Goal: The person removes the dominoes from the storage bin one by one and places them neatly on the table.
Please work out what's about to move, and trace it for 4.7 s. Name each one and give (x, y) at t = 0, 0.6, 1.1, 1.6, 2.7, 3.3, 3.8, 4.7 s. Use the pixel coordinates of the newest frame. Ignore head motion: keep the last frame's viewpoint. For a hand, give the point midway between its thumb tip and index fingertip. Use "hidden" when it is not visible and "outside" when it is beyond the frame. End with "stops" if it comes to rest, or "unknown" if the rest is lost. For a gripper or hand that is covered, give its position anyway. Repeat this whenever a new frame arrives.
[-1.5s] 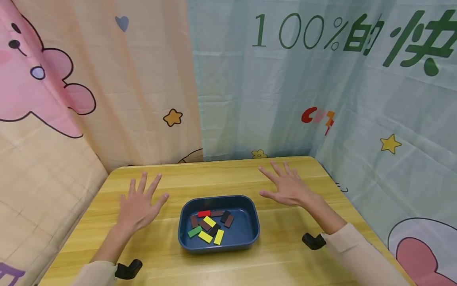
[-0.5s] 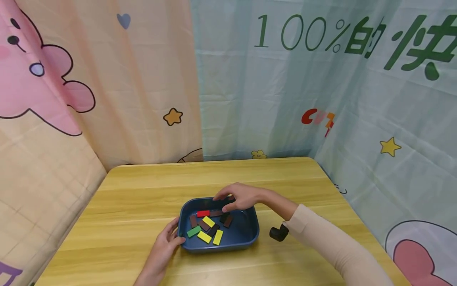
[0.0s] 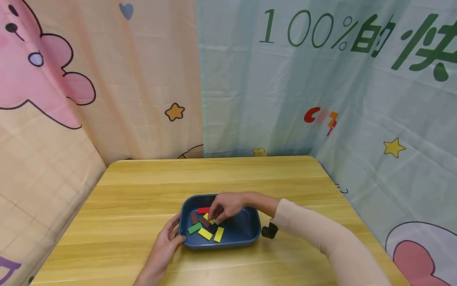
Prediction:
yellow domino: (218, 234) (218, 234) (219, 234) (222, 231) (253, 199) (274, 209) stops
right hand: (211, 223) (215, 235) (217, 235) (220, 231) (253, 199) (273, 209) (268, 206) (257, 193)

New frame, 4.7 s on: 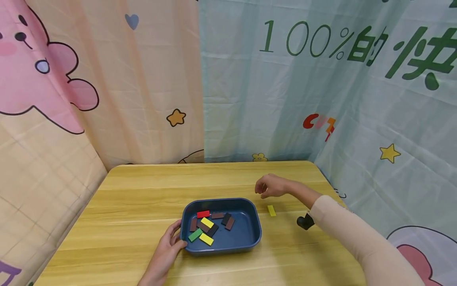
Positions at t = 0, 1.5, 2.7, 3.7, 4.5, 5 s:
brown domino: (230, 223) (229, 223) (227, 219) (257, 198) (282, 203) (281, 209)
right hand: (258, 197) (225, 227) (225, 224) (253, 200) (280, 204) (280, 208)

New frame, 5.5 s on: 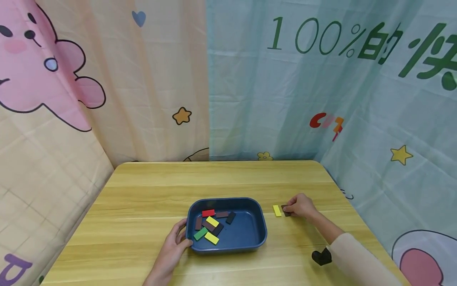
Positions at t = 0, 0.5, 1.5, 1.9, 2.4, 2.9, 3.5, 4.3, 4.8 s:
black domino: (231, 218) (231, 218) (231, 218) (231, 218) (231, 218) (230, 218) (228, 219) (228, 216) (241, 209)
right hand: (286, 210) (284, 203) (251, 195) (236, 208) (228, 218) (226, 224) (223, 224) (226, 221) (237, 213)

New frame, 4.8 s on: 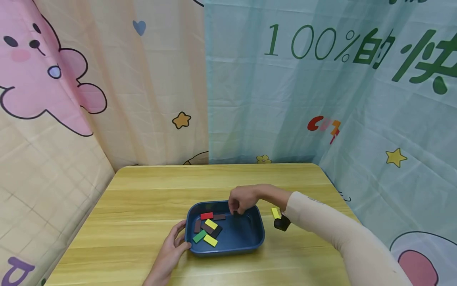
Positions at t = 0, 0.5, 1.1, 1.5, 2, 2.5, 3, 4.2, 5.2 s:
black domino: (239, 211) (258, 205) (284, 201) (291, 208) (293, 211) stops
right hand: (235, 215) (252, 205) (281, 200) (288, 207) (291, 210) (291, 211) (289, 204) (262, 202) (237, 205)

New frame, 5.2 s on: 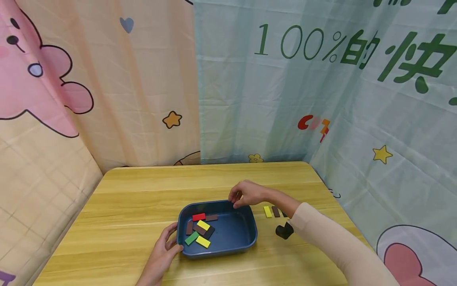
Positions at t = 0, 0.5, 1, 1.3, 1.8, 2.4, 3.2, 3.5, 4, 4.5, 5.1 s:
black domino: (209, 232) (209, 232) (209, 232) (208, 232) (208, 232) (207, 223) (215, 212) (224, 208) (240, 203) (254, 203) (278, 199)
right hand: (230, 205) (212, 212) (205, 231) (208, 236) (208, 237) (206, 228) (214, 214) (222, 211) (236, 205) (253, 204) (276, 199)

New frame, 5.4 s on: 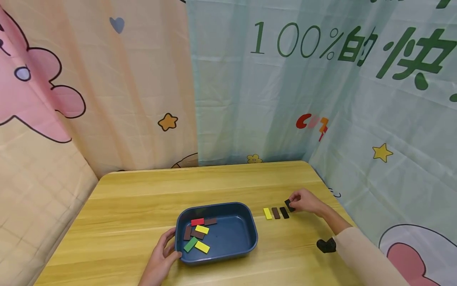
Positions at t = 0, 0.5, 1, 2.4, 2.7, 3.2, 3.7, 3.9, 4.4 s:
right hand: (289, 206) (292, 212) (292, 212) (267, 202) (255, 203) (240, 205) (222, 213) (216, 215) (206, 226)

